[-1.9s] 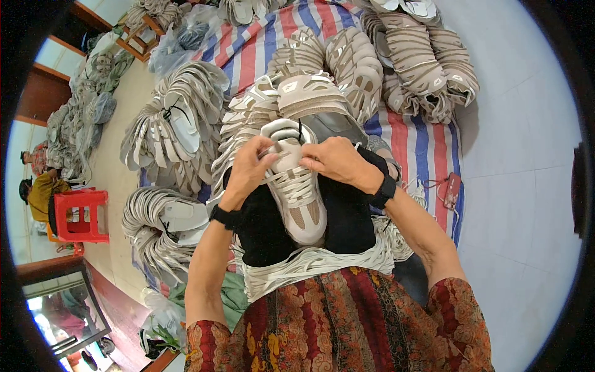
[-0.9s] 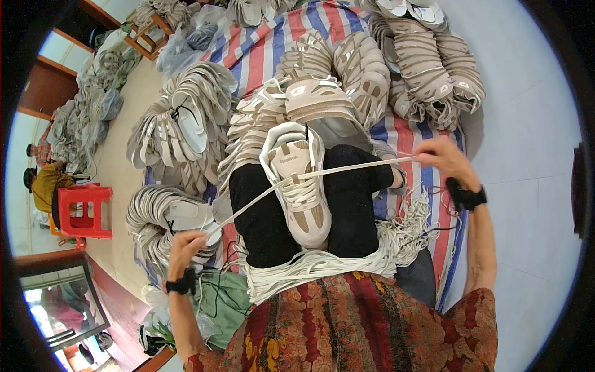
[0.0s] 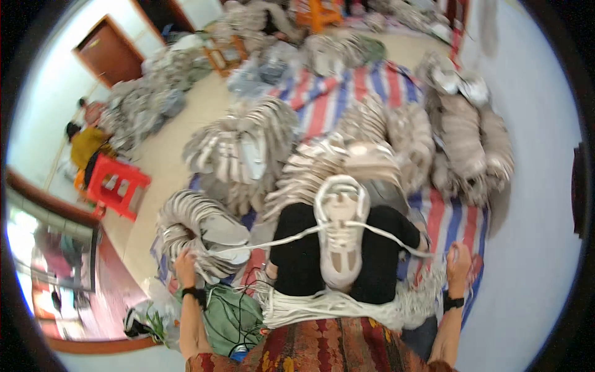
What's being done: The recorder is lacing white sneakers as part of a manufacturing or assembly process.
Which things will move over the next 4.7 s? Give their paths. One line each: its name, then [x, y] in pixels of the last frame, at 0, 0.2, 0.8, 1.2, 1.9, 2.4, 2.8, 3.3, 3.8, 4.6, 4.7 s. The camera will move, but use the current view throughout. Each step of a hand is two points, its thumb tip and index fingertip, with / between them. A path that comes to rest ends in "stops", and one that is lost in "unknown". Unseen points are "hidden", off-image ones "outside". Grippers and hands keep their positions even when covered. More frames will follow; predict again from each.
left hand: [188, 255]/[189, 250] [220, 222]/[222, 220] [306, 206]/[311, 204] [335, 215]/[339, 216] [350, 222]/[353, 224] [337, 216]/[341, 218] [321, 231]/[322, 234] [325, 228]/[323, 231] [326, 227]/[321, 227] [317, 240]/[313, 236] [316, 240]/[312, 237]
right hand: [454, 249]/[455, 243] [411, 225]/[412, 213] [368, 234]/[365, 220] [368, 233]/[366, 233] [359, 226]/[362, 224] [366, 223]/[366, 223] [340, 222]/[337, 215] [338, 231]/[334, 225] [335, 226]/[334, 223] [360, 220]/[358, 212] [355, 222]/[353, 214]

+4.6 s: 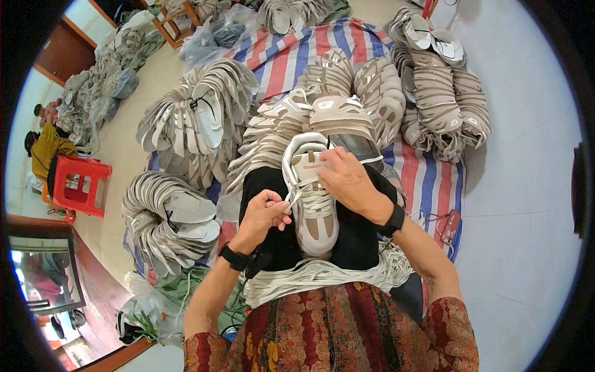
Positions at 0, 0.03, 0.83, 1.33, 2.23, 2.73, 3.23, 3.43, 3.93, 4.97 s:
left hand: [285, 203]/[280, 199] [284, 203]/[279, 200] [273, 192]/[267, 183] [313, 173]/[315, 168] [198, 189]/[196, 184] [278, 174]/[277, 169] [279, 174]/[274, 167] [248, 166]/[242, 161] [249, 182]/[247, 171] [169, 243]/[168, 239]
right hand: [331, 176]/[328, 167] [326, 179]/[323, 170] [355, 155]/[356, 144] [334, 178]/[326, 157] [332, 172]/[321, 160] [348, 208]/[348, 196] [367, 179]/[360, 168] [358, 188]/[352, 179] [324, 179]/[324, 173] [482, 173]/[481, 166]

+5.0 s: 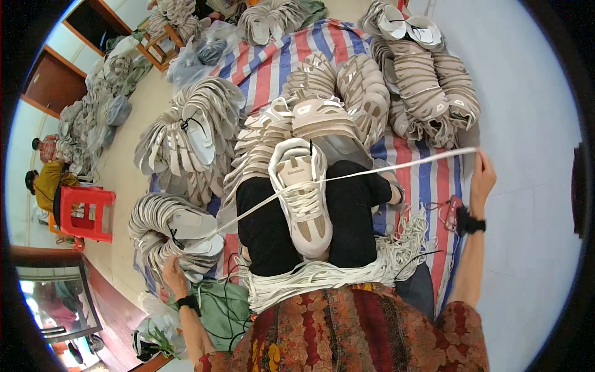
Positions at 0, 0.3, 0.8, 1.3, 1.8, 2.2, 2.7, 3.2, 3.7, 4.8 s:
left hand: [176, 259]/[174, 255] [187, 219]/[189, 218] [284, 168]/[288, 165] [309, 169]/[313, 170] [276, 193]/[279, 197] [281, 192]/[282, 197] [284, 191]/[279, 192] [281, 198]/[275, 191] [309, 173]/[309, 170] [194, 205]/[190, 203]
right hand: [475, 154]/[474, 147] [415, 173]/[416, 164] [329, 175]/[328, 178] [321, 175]/[325, 173] [289, 182]/[288, 179] [296, 187]/[289, 182] [291, 184]/[290, 182] [359, 151]/[359, 135] [322, 175]/[314, 162] [315, 176]/[316, 164]

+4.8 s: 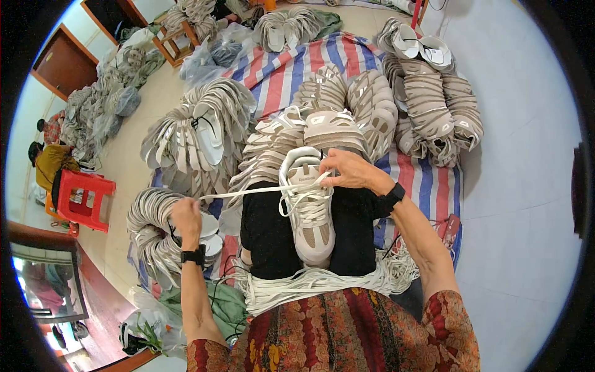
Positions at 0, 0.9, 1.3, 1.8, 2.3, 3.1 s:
white shoelace: [304, 193] [311, 193] [311, 195] [310, 197] [312, 197] [315, 200]
left hand: [200, 202]/[195, 199] [285, 195]/[284, 175] [219, 238]/[221, 235] [222, 197]/[224, 193] [294, 167]/[298, 164] [320, 174]/[323, 174]
right hand: [324, 184]/[326, 172] [377, 170]/[380, 170] [433, 178]/[430, 169] [364, 205]/[361, 196] [338, 181]/[336, 183] [327, 177]/[331, 177]

